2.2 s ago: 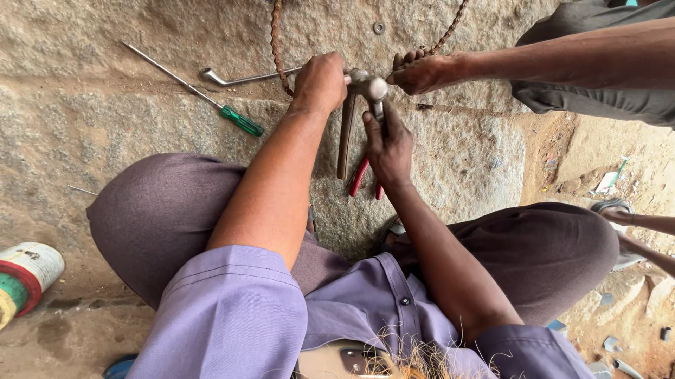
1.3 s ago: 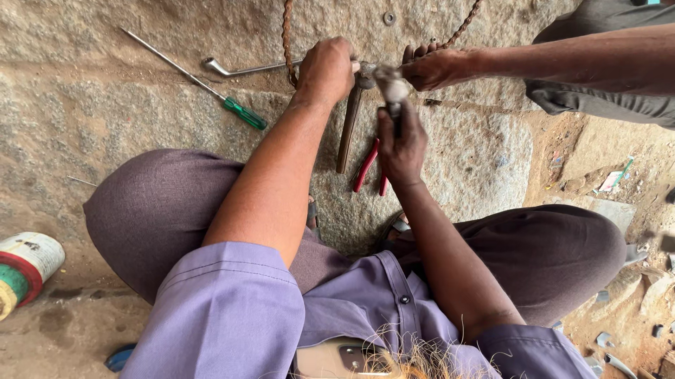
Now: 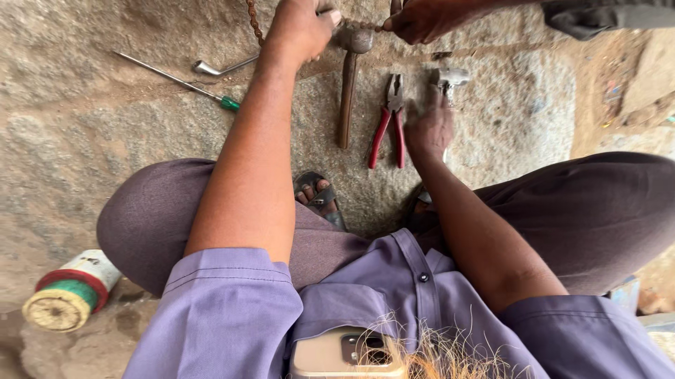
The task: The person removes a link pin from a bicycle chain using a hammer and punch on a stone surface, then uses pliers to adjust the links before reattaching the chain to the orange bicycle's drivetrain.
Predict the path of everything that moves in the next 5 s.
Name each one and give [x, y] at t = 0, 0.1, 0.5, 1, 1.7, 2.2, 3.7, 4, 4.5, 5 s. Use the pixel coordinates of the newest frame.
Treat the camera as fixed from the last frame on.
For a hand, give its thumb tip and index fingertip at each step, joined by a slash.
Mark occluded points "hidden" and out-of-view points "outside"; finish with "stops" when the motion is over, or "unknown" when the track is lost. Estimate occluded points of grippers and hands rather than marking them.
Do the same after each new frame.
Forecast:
steel-handled hammer: [446, 111] [444, 117] [444, 117] [444, 117] [444, 117] [437, 110] [380, 69] [359, 75] [355, 63] [375, 115]
red-handled pliers: [390, 118] [393, 116] [396, 118] [381, 101] [354, 116] stops
rusty bicycle chain: [353, 24] [353, 14] [357, 22] [354, 41] [348, 39] [345, 36] [339, 36] [337, 38] [338, 32] [352, 32]
left hand: [328, 16]/[329, 5] [329, 8]/[326, 5] [339, 27]/[334, 19] [347, 43]/[346, 40] [336, 42]/[340, 41] [321, 51]/[335, 37] [325, 47]/[331, 43] [327, 46]/[332, 44] [328, 46]/[335, 40] [337, 47]/[340, 39]
right hand: [412, 98]/[436, 85] [389, 110]/[423, 90] [388, 126]/[395, 130] [367, 106]/[370, 119] [396, 104]/[416, 114] [428, 122]/[439, 125] [384, 84]/[397, 109] [370, 93]/[382, 99] [378, 81]/[382, 86] [381, 99]/[377, 114]

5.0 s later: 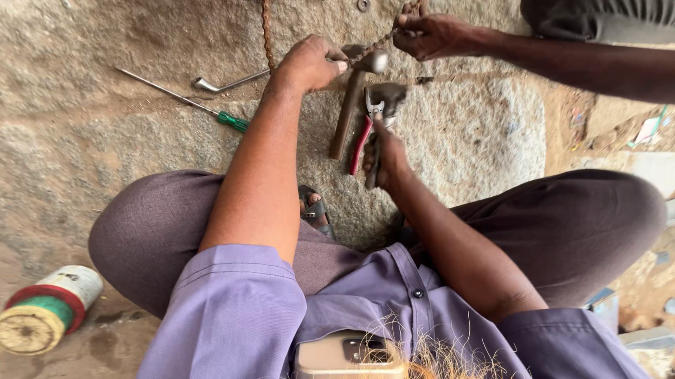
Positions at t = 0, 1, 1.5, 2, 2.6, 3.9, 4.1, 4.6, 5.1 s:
steel-handled hammer: [382, 132] [432, 118] [411, 116] [411, 116] [411, 116] [396, 88] [389, 86] [401, 87] [398, 88]
rusty bicycle chain: [355, 57] [388, 62] [394, 64] [392, 71] [382, 69] [372, 72] stops
small metal nut: hidden outside outside [360, 30] [401, 78] hidden hidden hidden hidden
left hand: [341, 69]/[344, 62] [379, 71]/[395, 55] [377, 79]/[396, 63] [378, 80]/[396, 65] [361, 80]/[378, 66] [359, 80]/[361, 70] [360, 78]/[357, 66] [358, 67]/[353, 63] [360, 68]/[351, 60]
right hand: [380, 119]/[375, 133] [404, 131]/[428, 128] [365, 106]/[387, 84] [340, 52]/[332, 12] [401, 83]/[411, 68] [382, 98]/[402, 90] [378, 95]/[403, 81] [391, 96]/[409, 87] [390, 95]/[404, 89]

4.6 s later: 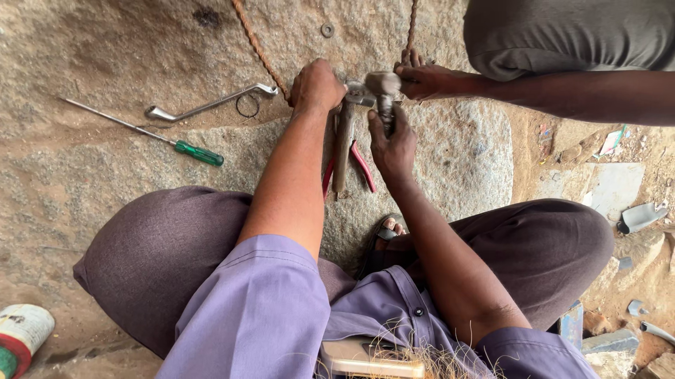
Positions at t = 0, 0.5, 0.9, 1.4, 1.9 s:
steel-handled hammer: [386, 109] [384, 111] [378, 111] [380, 110] [395, 129]
right hand: [371, 115]/[386, 107] [370, 115]/[381, 108] [370, 116]/[383, 111] [369, 115]/[385, 107] [382, 133]/[394, 134]

